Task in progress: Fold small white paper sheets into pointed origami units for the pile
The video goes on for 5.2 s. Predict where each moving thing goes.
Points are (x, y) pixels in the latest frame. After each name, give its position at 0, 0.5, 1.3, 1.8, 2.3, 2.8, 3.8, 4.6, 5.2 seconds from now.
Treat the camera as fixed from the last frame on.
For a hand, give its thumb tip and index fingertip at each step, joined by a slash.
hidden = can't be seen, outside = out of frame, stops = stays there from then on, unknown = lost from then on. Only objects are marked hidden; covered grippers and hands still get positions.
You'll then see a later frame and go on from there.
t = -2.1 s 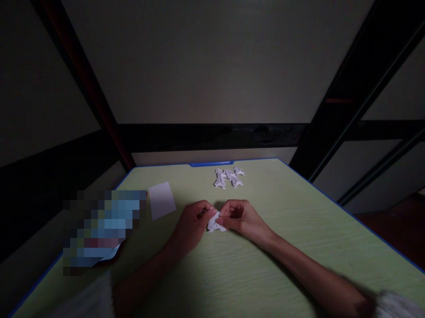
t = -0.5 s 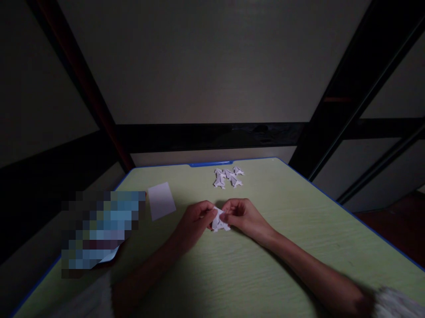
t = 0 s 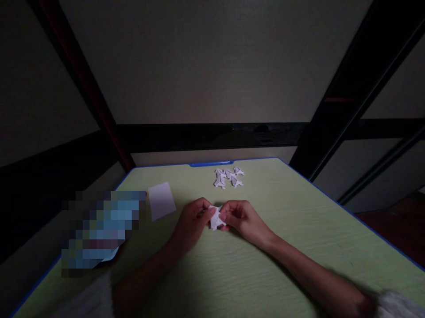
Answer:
white origami frog: (216, 218) (216, 208) (218, 212) (218, 216) (218, 217) (218, 217) (223, 207) (233, 193) (233, 193)
left hand: (217, 209)/(213, 216) (222, 215)/(214, 203) (223, 223)/(217, 208) (223, 225)/(217, 205) (225, 228)/(220, 206) (223, 227)/(220, 205) (220, 207)/(211, 195) (209, 206)/(208, 203) (210, 206)/(209, 205)
right hand: (215, 217)/(221, 221) (217, 210)/(223, 216) (218, 215)/(221, 205) (219, 216)/(224, 197) (219, 216)/(223, 194) (218, 217)/(222, 197) (224, 205)/(229, 193) (225, 236)/(230, 214) (222, 234)/(229, 218)

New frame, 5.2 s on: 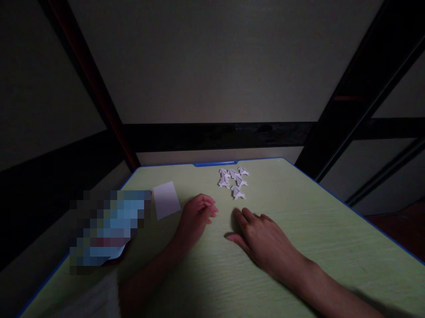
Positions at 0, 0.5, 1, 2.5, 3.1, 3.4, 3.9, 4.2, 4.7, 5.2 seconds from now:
white paper stack: (166, 200) (166, 200) (162, 199) (187, 210) (187, 208) (189, 206) (185, 203) (173, 198) stops
white paper sheet: hidden hidden hidden hidden (193, 224) (194, 225) (220, 201) (223, 196) (212, 207) (198, 212)
left hand: (215, 207)/(214, 205) (215, 208)/(215, 205) (189, 209)/(192, 199) (202, 208)/(195, 216) (194, 209)/(190, 216) (188, 198)/(184, 209) (215, 226)/(215, 223) (198, 214)/(204, 212) (197, 196)/(201, 201) (191, 200)/(187, 209)
right hand: (227, 235)/(234, 219) (230, 228)/(236, 215) (232, 221)/(237, 218) (204, 222)/(207, 203) (204, 220)/(202, 210) (204, 215)/(199, 213) (216, 198)/(227, 190) (223, 197)/(228, 193) (212, 207)/(217, 199) (216, 211)/(210, 211)

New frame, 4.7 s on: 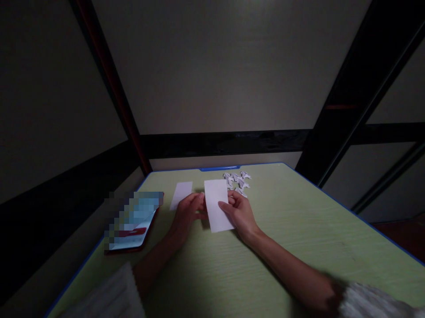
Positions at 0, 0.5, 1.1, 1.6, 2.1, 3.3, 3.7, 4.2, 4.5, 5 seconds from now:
white paper sheet: (218, 205) (206, 209) (217, 207) (221, 211) (222, 211) (221, 210) (221, 211) (221, 213) stops
left hand: (205, 195)/(208, 200) (200, 198)/(196, 206) (206, 208)/(204, 216) (215, 207)/(216, 213) (219, 210)/(215, 219) (216, 207)/(211, 220) (217, 207)/(210, 221) (216, 209)/(211, 220) (217, 212)/(212, 220) (219, 213)/(212, 221)
right hand: (217, 204)/(222, 198) (222, 208)/(216, 208) (223, 208)/(228, 214) (224, 209)/(232, 214) (227, 206)/(232, 213) (227, 204)/(232, 210) (227, 205)/(237, 212) (232, 208)/(228, 200) stops

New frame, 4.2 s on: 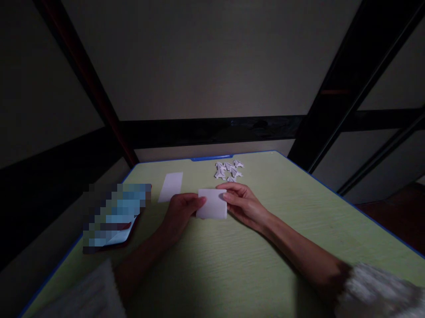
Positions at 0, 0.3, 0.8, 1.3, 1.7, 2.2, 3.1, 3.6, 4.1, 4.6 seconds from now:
white paper sheet: (212, 203) (213, 205) (213, 205) (211, 201) (208, 200) (212, 198) (211, 198) (213, 200) (212, 198) (220, 229)
left hand: (207, 199)/(202, 210) (208, 202)/(203, 210) (210, 203)/(203, 212) (206, 197)/(200, 210) (206, 196)/(203, 206) (209, 197)/(205, 210) (211, 198)/(213, 207) (213, 200)/(215, 209) (211, 197)/(211, 209) (218, 207)/(209, 220)
right hand: (223, 197)/(219, 189) (224, 200)/(220, 190) (224, 199)/(221, 191) (223, 194)/(221, 181) (212, 219)/(204, 215) (214, 195)/(217, 197) (213, 199)/(222, 200) (220, 191)/(224, 193) (220, 188)/(223, 196) (212, 209)/(221, 214)

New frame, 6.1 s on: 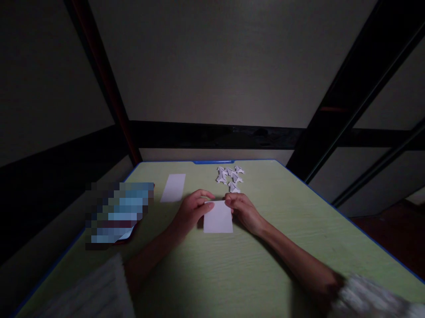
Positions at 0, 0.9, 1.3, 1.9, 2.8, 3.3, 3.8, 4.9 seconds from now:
white paper sheet: (218, 217) (228, 216) (224, 205) (211, 220) (211, 197) (211, 196) (213, 199) (219, 198)
left hand: (217, 205)/(213, 201) (215, 209)/(214, 219) (214, 201)/(214, 206) (214, 203)/(207, 214) (216, 206)/(216, 201) (205, 195)/(205, 196) (211, 199)/(210, 199) (216, 202)/(217, 200)
right hand: (226, 204)/(232, 211) (230, 198)/(232, 203) (232, 191)/(232, 200) (219, 209)/(223, 217) (221, 200)/(223, 200) (218, 209)/(215, 199) (219, 206)/(220, 203) (223, 194)/(226, 199)

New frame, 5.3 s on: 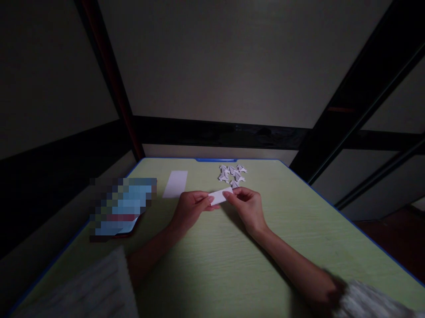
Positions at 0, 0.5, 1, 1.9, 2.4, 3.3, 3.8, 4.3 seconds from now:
white paper sheet: (220, 196) (220, 198) (219, 210) (221, 214) (218, 210) (219, 204) (215, 199) (220, 222)
left hand: (219, 199)/(218, 199) (218, 202)/(218, 204) (219, 206)/(221, 215) (219, 211)/(216, 222) (217, 206)/(211, 219) (217, 204)/(212, 216) (218, 206)/(216, 213) (220, 213)/(215, 223)
right hand: (225, 193)/(227, 197) (226, 193)/(230, 192) (219, 206)/(224, 199) (219, 207)/(221, 204) (217, 205)/(225, 203) (218, 197)/(224, 213) (222, 196)/(224, 210) (221, 214)/(227, 220)

